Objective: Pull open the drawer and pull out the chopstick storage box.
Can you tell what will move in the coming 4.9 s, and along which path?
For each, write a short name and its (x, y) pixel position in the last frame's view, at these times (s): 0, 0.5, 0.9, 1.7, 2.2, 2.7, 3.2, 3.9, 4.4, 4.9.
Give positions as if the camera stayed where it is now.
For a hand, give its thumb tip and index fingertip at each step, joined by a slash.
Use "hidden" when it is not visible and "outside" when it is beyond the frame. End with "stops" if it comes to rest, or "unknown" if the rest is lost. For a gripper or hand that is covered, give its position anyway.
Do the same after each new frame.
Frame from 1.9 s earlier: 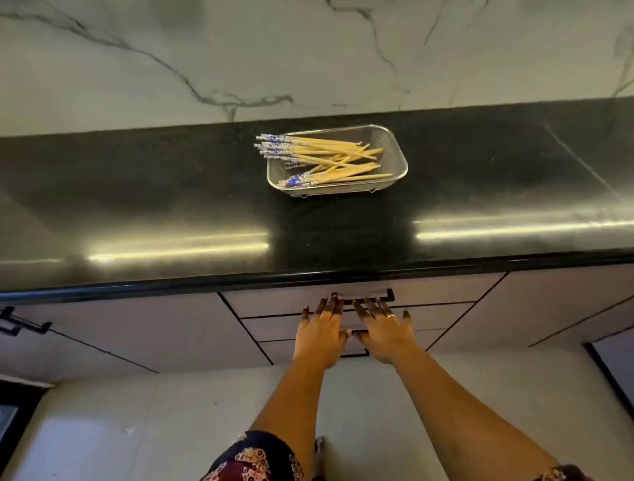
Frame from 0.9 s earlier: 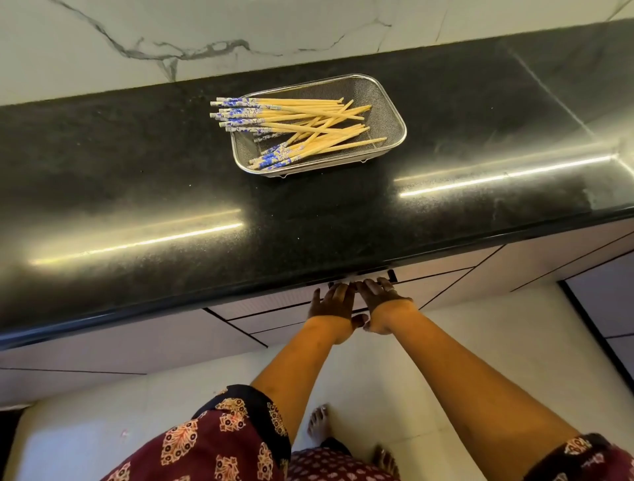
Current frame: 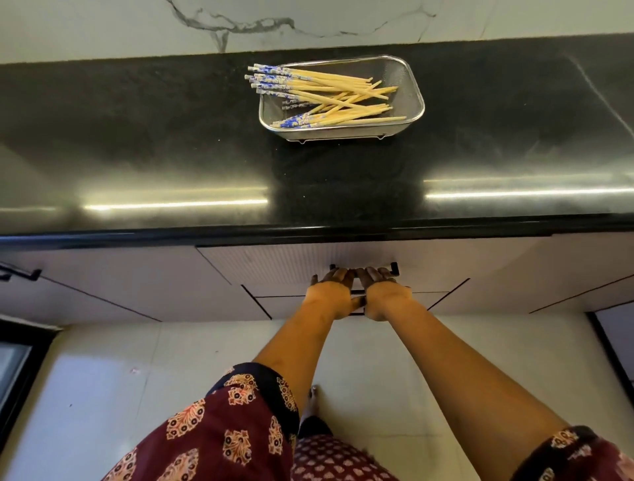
kitchen drawer with black handle: (361, 266) (362, 263) (363, 260) (371, 284) (376, 330) (380, 369) (391, 363) (417, 347) stops
white slotted storage box: hidden hidden hidden outside outside outside outside outside (238, 466) (229, 469)
left hand: (364, 297)/(354, 266) (363, 315)/(351, 270) (360, 319)/(350, 269) (360, 419)/(358, 357) outside/(297, 434) outside outside outside/(224, 439) (222, 479)/(218, 436) (121, 345)/(118, 316)
right hand: (370, 310)/(359, 266) (363, 316)/(359, 269) (364, 320)/(359, 270) (372, 419)/(367, 356) outside/(352, 444) outside outside (283, 480)/(294, 462) (281, 469)/(297, 465) (191, 333)/(204, 322)

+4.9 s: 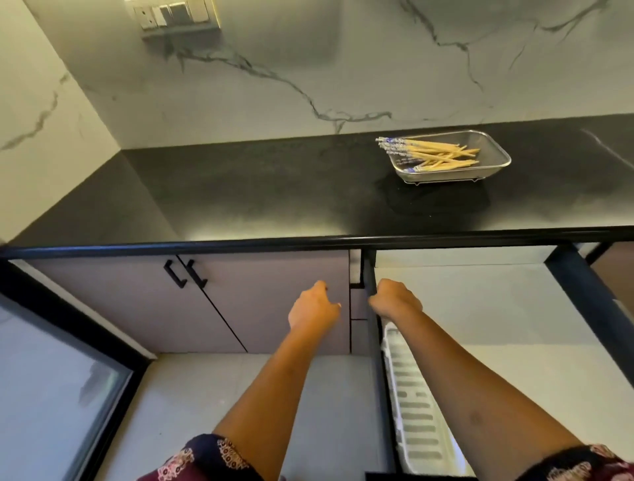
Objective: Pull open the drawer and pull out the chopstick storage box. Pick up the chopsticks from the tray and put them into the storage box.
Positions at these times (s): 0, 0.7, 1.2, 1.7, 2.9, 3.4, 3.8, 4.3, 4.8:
bunch of blue-patterned wooden chopsticks: hidden hidden hidden hidden (448, 162) (446, 174) (444, 167) (435, 146) (426, 136)
left hand: (337, 300)/(325, 285) (321, 199)/(322, 189) (377, 163)/(378, 159) (390, 142)/(397, 140) (419, 149)/(421, 152) (430, 158)/(435, 159) (426, 160)/(432, 163) (439, 131)/(441, 141) (439, 113)/(441, 109)
right hand: (377, 298)/(380, 295) (341, 198)/(350, 195) (403, 165)/(405, 165) (424, 161)/(423, 156) (446, 155)/(458, 150) (440, 168)/(445, 174) (435, 166)/(432, 163) (426, 136)/(420, 139) (417, 132)/(409, 137)

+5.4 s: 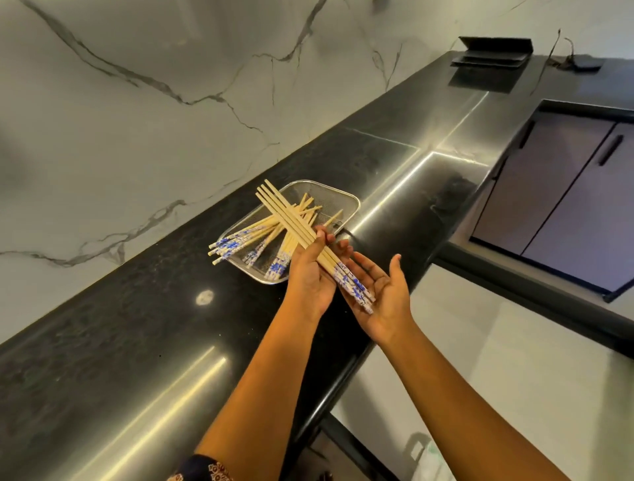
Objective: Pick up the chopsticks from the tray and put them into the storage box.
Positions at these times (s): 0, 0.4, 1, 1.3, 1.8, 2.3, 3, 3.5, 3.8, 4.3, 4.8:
bunch of blue-patterned wooden chopsticks: (317, 247) (336, 296) outside outside outside outside outside outside outside outside outside
left hand: (325, 232)/(329, 230) (344, 275)/(353, 269) (317, 423)/(332, 416) outside outside outside outside outside unknown
right hand: (394, 255)/(350, 257) (425, 289)/(374, 288) (382, 397)/(321, 414) outside outside outside outside outside outside outside outside/(417, 480)

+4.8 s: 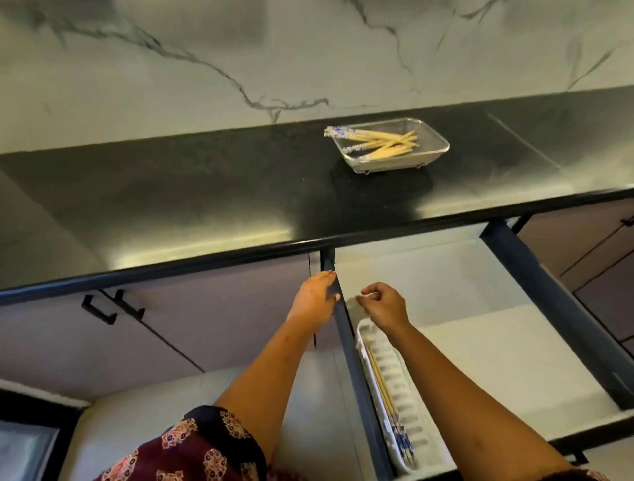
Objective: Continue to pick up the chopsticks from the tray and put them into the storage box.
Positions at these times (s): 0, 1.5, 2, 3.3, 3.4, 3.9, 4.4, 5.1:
bunch of blue-patterned wooden chopsticks: (365, 135) (366, 134) (364, 134) (319, 116) (315, 120) (311, 102) (311, 97) (299, 123)
left hand: (335, 294)/(331, 269) (325, 133)/(330, 130) (319, 134)/(322, 129) (323, 96)/(338, 117) (325, 108)/(335, 113) (318, 92)/(322, 87) (325, 101)/(326, 97) (313, 129)/(317, 122)
right hand: (356, 297)/(361, 294) (344, 135)/(361, 138) (341, 137)/(360, 135) (306, 114)/(307, 107) (302, 122)/(302, 115) (348, 116)/(330, 120) (354, 115)/(331, 112) (329, 127)/(316, 129)

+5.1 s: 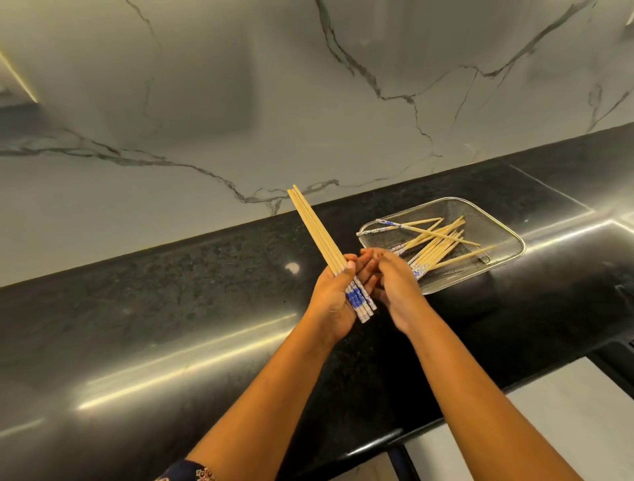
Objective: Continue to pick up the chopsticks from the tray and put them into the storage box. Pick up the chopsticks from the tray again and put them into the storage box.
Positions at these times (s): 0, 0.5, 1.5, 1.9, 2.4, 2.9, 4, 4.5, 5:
bunch of blue-patterned wooden chopsticks: (333, 254) (351, 393) outside outside outside outside outside outside hidden
left hand: (355, 262)/(363, 255) (379, 386)/(395, 370) outside outside outside outside outside outside (340, 366)/(341, 333)
right hand: (376, 252)/(355, 255) (346, 356)/(336, 355) outside outside outside outside outside outside (352, 375)/(341, 366)

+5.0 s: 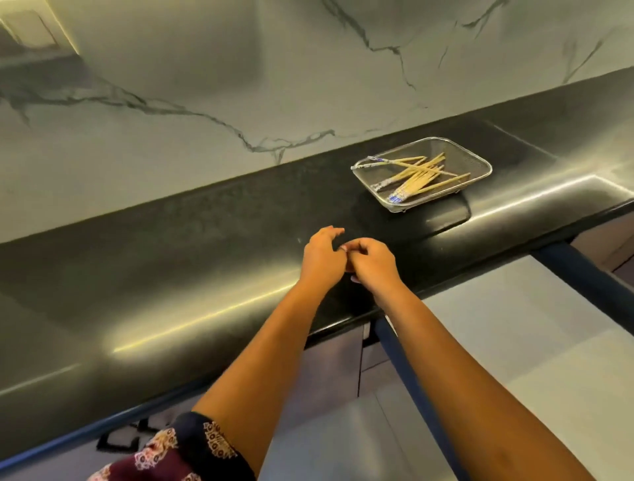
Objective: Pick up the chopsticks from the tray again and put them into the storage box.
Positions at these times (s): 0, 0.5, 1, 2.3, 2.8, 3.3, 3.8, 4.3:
bunch of blue-patterned wooden chopsticks: (413, 184) (413, 184) (410, 188) (377, 166) (335, 153) (323, 138) (307, 149) (294, 168)
left hand: (340, 247)/(339, 227) (362, 198)/(367, 189) (374, 185)/(380, 177) (367, 147)/(379, 169) (338, 140)/(345, 137) (328, 128)/(335, 121) (316, 138)/(319, 131) (295, 149)/(300, 143)
right hand: (349, 251)/(340, 248) (400, 185)/(393, 179) (398, 191)/(411, 183) (362, 162)/(387, 145) (348, 156)/(377, 143) (378, 156)/(360, 158) (353, 167)/(328, 172) (344, 183)/(319, 189)

